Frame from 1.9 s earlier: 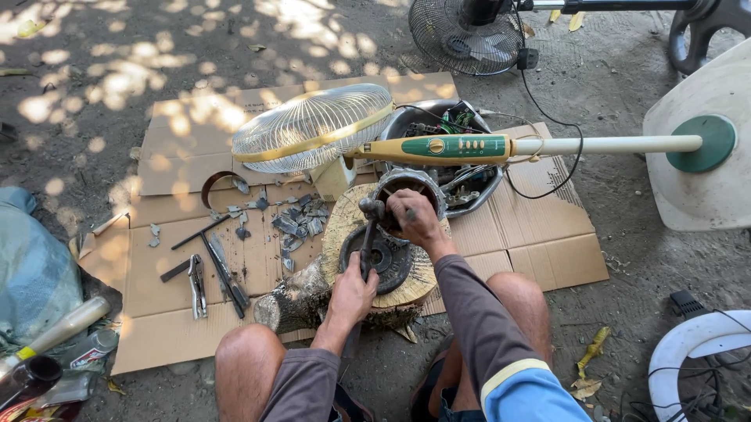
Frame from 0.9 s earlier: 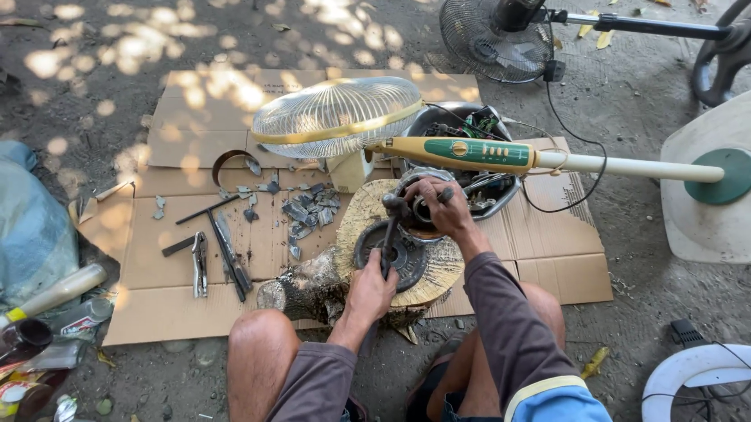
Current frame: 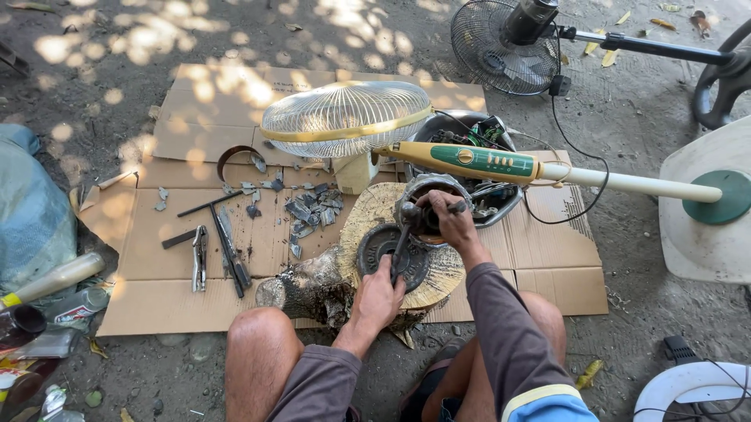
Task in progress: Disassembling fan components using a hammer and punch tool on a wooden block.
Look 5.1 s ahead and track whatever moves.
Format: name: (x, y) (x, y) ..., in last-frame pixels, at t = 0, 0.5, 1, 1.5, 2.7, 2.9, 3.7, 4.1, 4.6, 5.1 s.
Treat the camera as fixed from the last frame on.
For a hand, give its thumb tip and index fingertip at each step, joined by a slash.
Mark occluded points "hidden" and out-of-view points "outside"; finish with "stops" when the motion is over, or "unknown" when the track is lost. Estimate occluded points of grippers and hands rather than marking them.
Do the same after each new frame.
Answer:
ball-peen hammer: (401, 241) (397, 240) (388, 239) (412, 235) (409, 235) (405, 237) (254, 220) (410, 232) (376, 235) (401, 246)
metal punch: (455, 207) (455, 205) (449, 204) (436, 208) hidden hidden (419, 200) (431, 201) (446, 201) (473, 204)
left hand: (401, 281)/(397, 265) (398, 280)/(393, 265) (392, 277)/(389, 260) (419, 272)/(414, 241) (402, 275)/(392, 245) (399, 279)/(388, 249) (313, 282)/(327, 267) (399, 262)/(399, 249) (381, 275)/(378, 265) (403, 282)/(403, 273)
right hand: (432, 194)/(416, 204) (430, 191)/(414, 203) (431, 189)/(413, 203) (424, 190)/(423, 212) (411, 195)/(407, 206) (413, 193)/(404, 197) (417, 187)/(406, 204) (413, 197)/(404, 203) (429, 190)/(412, 195) (446, 183)/(422, 200)

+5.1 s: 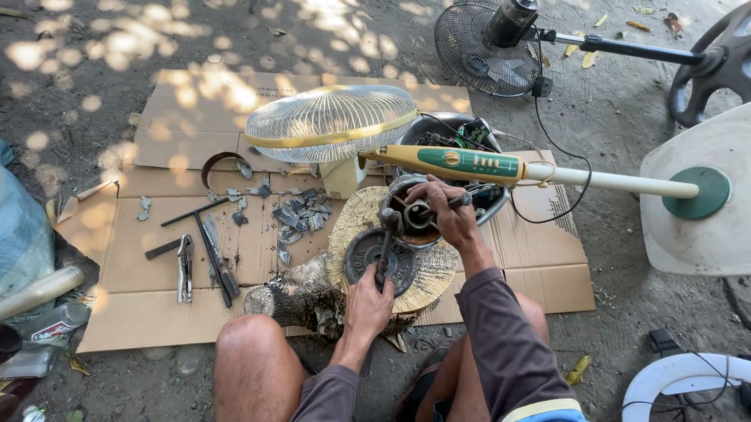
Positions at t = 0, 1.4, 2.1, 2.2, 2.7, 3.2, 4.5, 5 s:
ball-peen hammer: (386, 245) (398, 261) (402, 263) (403, 265) (407, 267) (407, 267) (379, 242) (390, 228)
metal punch: (458, 202) (425, 202) (429, 199) (430, 201) (434, 205) (432, 202) (413, 205) (416, 204)
left hand: (389, 281)/(389, 272) (390, 297)/(385, 278) (393, 301)/(386, 277) (394, 302)/(387, 280) (398, 304)/(391, 283) (397, 303)/(390, 282) (392, 294)/(391, 255) (378, 268)/(380, 260)
right hand: (430, 180)/(406, 198) (401, 195)/(399, 209) (403, 193)/(401, 209) (403, 194)/(403, 209) (407, 195)/(406, 211) (409, 194)/(405, 214) (408, 195)/(406, 212) (411, 192)/(402, 196)

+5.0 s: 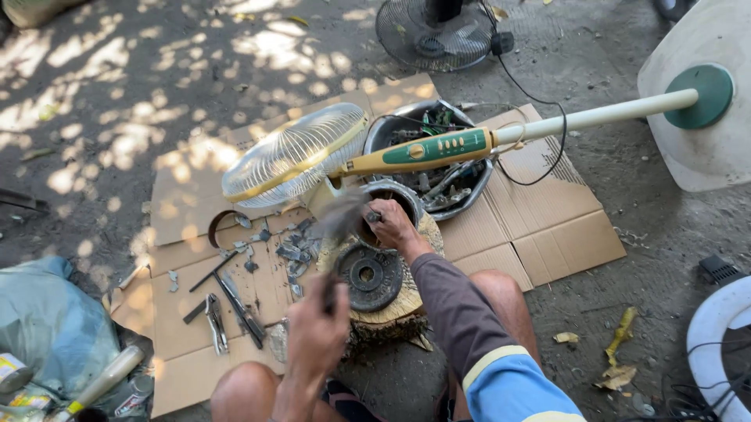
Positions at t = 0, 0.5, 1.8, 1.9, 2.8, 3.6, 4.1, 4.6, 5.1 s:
ball-peen hammer: (331, 256) (327, 291) (345, 295) (345, 296) (261, 309) (353, 275) (385, 267) (395, 274) (395, 275)
metal punch: (373, 217) (393, 212) (390, 213) (387, 216) (374, 219) (404, 197) (396, 213) (394, 211) (388, 213)
left hand: (330, 297)/(330, 289) (340, 322)/(344, 329) (355, 331)/(357, 338) (357, 333)/(360, 327) (303, 337)/(291, 311) (363, 310)/(365, 304) (388, 299)/(380, 288) (400, 308)/(385, 292) (398, 311)/(387, 296)
right hand: (363, 207)/(359, 214) (370, 206)/(364, 217) (366, 207)/(366, 226) (367, 208)/(367, 228) (357, 209)/(356, 216) (380, 193)/(373, 202) (364, 210)/(360, 217) (363, 211)/(369, 222) (366, 214)/(369, 217)

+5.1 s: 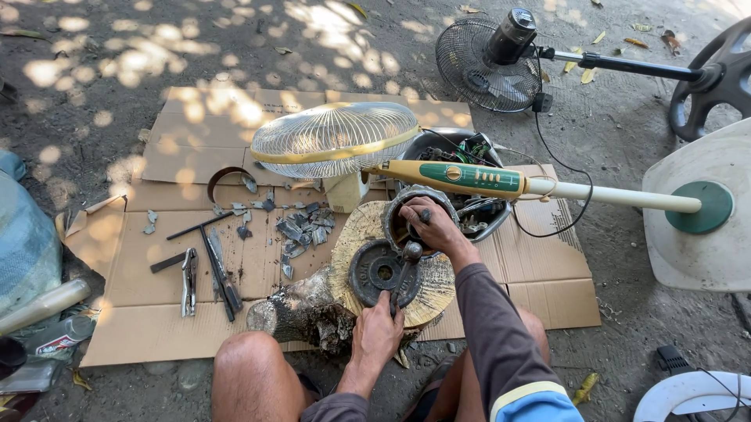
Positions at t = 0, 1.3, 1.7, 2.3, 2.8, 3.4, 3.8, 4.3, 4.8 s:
ball-peen hammer: (402, 277) (395, 278) (391, 277) (389, 278) (364, 276) (387, 257) (256, 316) (361, 258) (380, 266)
metal punch: (424, 216) (432, 219) (425, 225) (421, 224) (410, 223) (405, 222) (401, 222) (408, 220) (414, 216)
left hand: (396, 312)/(388, 295) (390, 313)/(386, 304) (389, 312)/(386, 308) (386, 313)/(384, 313) (372, 317)/(374, 314) (392, 293)/(391, 292) (319, 314)/(333, 333) (375, 293)/(377, 299) (393, 305)/(394, 311)
right hand: (404, 209)/(402, 213) (411, 207)/(399, 223) (405, 211)/(398, 224) (405, 206)/(400, 227) (401, 206)/(396, 224) (399, 209)/(391, 216) (399, 203)/(392, 224) (396, 205)/(388, 212) (401, 199)/(390, 204)

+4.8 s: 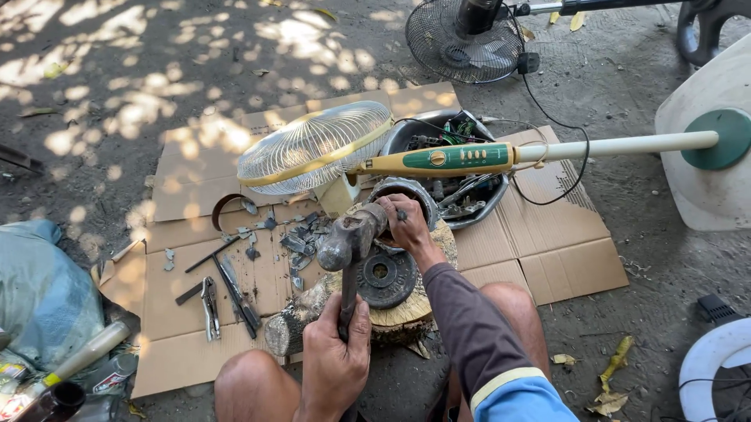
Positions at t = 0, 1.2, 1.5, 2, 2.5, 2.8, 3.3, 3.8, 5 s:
ball-peen hammer: (350, 275) (306, 271) (333, 285) (350, 284) (358, 296) (366, 279) (329, 256) (357, 256) (296, 315)
metal punch: (400, 216) (387, 220) (394, 218) (398, 224) (402, 210) (397, 211) (390, 213) (396, 224) (384, 217)
left hand: (368, 311)/(370, 317) (327, 310)/(338, 306) (345, 312)/(352, 322) (362, 310)/(368, 317) (373, 318)/(376, 324) (380, 303)/(381, 309) (352, 301)/(358, 298) (361, 281)/(362, 279) (357, 290)/(363, 285)
right hand: (382, 201)/(375, 208) (376, 206)/(372, 221) (371, 209)/(365, 217) (378, 212)/(375, 223) (384, 201)/(375, 195) (376, 219)/(378, 218) (379, 208)/(381, 225) (375, 210)/(371, 209) (377, 201)/(370, 222)

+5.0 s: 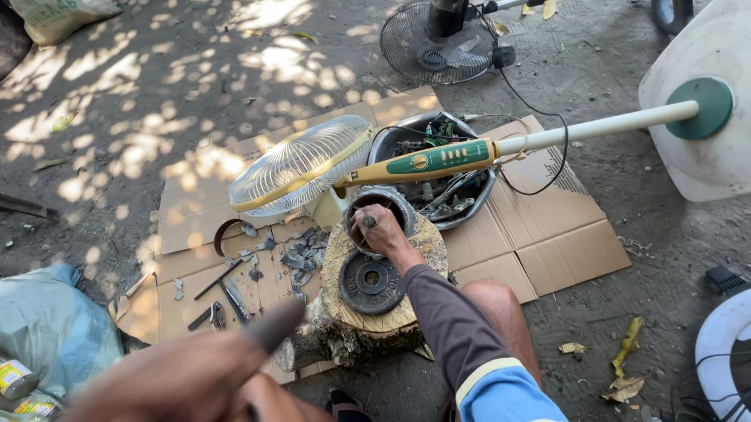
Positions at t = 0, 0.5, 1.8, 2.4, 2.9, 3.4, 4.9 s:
ball-peen hammer: (272, 326) (336, 263) (383, 263) (385, 260) (389, 251) (395, 258) (402, 267)
metal punch: (368, 222) (381, 214) (412, 232) (424, 222) (415, 210) (421, 210) (405, 213)
round metal motor housing: (378, 219) (378, 219) (388, 233) (401, 227) (400, 214) (401, 213) (396, 221)
left hand: (331, 296)/(337, 291) (355, 290)/(359, 301) (395, 283)/(398, 287) (392, 274)/(395, 278) (402, 275)/(403, 282) (400, 281)/(401, 281) (405, 296)/(407, 295)
right hand: (360, 207)/(355, 228) (367, 205)/(364, 217) (432, 199)/(431, 228) (440, 188)/(440, 213) (433, 191)/(430, 219) (444, 173)/(456, 203) (382, 213)/(390, 228)

